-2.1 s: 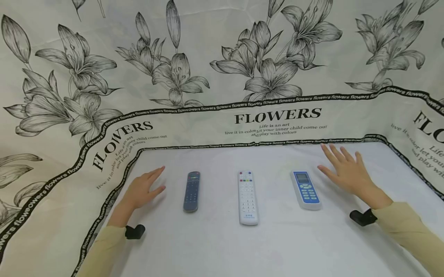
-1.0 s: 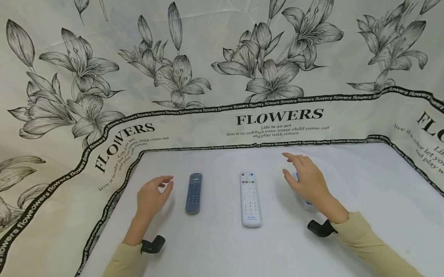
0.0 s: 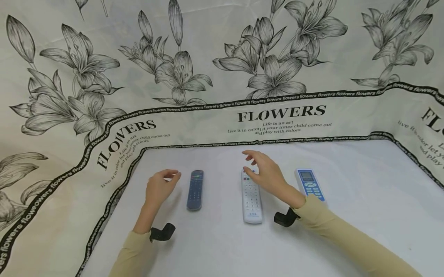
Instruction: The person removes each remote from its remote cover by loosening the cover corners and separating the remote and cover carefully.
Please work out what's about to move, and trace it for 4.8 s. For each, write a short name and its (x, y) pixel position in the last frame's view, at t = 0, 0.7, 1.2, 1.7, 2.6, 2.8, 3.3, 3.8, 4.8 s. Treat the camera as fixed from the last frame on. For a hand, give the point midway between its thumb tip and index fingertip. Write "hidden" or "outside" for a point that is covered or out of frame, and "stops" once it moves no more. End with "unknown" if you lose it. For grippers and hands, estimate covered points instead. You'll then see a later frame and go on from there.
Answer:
left hand: (186, 172) (192, 168) (189, 168) (192, 173) (197, 178) (197, 179) (198, 181) (198, 179) (200, 177)
right hand: (250, 160) (232, 162) (225, 163) (219, 168) (212, 177) (211, 179) (208, 181) (209, 181) (210, 178)

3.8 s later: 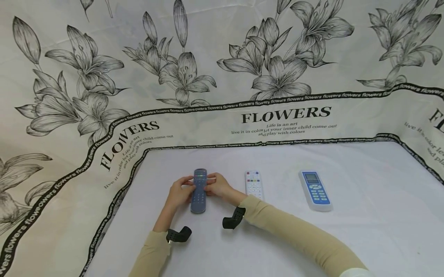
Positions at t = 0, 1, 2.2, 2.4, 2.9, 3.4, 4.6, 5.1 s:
black remote control: (199, 191) (201, 187) (199, 182) (198, 182) (199, 177) (199, 176) (199, 183) (199, 186)
translucent silicone remote cover: (199, 191) (201, 187) (199, 182) (198, 182) (199, 177) (199, 178) (199, 185) (199, 187)
right hand: (213, 182) (214, 179) (211, 180) (210, 180) (212, 177) (210, 175) (212, 173) (212, 177)

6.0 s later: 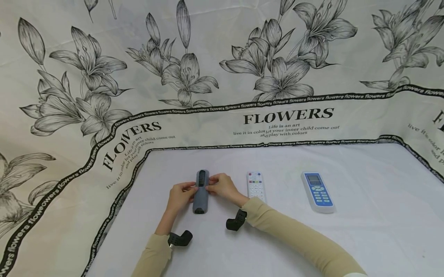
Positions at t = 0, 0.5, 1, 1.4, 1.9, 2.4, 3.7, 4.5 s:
left hand: (204, 185) (204, 185) (202, 179) (202, 173) (205, 173) (206, 174) (205, 170) (206, 170)
right hand: (214, 184) (215, 184) (218, 179) (218, 171) (217, 171) (216, 172) (213, 169) (213, 169)

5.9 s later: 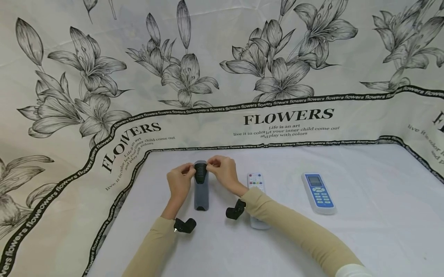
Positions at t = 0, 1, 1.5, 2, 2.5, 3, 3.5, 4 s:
black remote control: (201, 185) (201, 184) (201, 182) (201, 180) (201, 176) stops

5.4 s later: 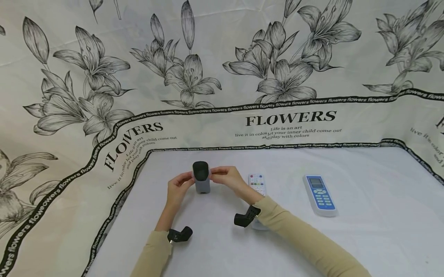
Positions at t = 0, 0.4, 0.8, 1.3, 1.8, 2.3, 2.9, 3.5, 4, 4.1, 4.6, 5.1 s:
black remote control: (201, 175) (200, 174) (200, 175) (199, 175) (198, 176) (198, 177) (198, 177) (198, 178) (198, 179) (198, 180) (198, 182) (199, 185)
left hand: (201, 176) (201, 177) (199, 177) (199, 179) (199, 180) (199, 181) (200, 184) (200, 185) (201, 185) stops
right hand: (217, 174) (216, 174) (216, 175) (216, 176) (216, 177) (215, 178) (216, 180) (216, 181) (217, 182) (217, 183) (218, 187) (218, 188)

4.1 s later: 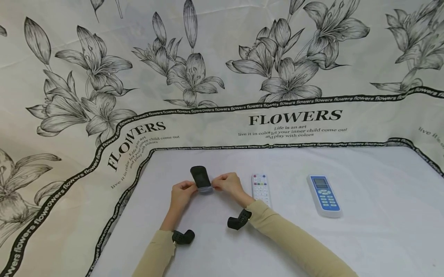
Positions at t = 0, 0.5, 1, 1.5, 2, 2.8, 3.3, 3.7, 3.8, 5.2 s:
black remote control: (201, 179) (201, 181) (202, 185) (200, 193) (205, 208) (205, 202) stops
translucent silicone remote cover: (205, 190) (204, 191) (206, 189) (205, 185) (207, 185) (209, 181) (211, 181) (211, 179) (212, 180) (214, 181)
left hand: (204, 185) (205, 187) (205, 187) (204, 186) (206, 185) (210, 187) (213, 190) stops
right hand: (220, 183) (221, 187) (221, 188) (221, 188) (223, 185) (226, 180) (226, 175) (225, 173) (225, 173) (217, 171)

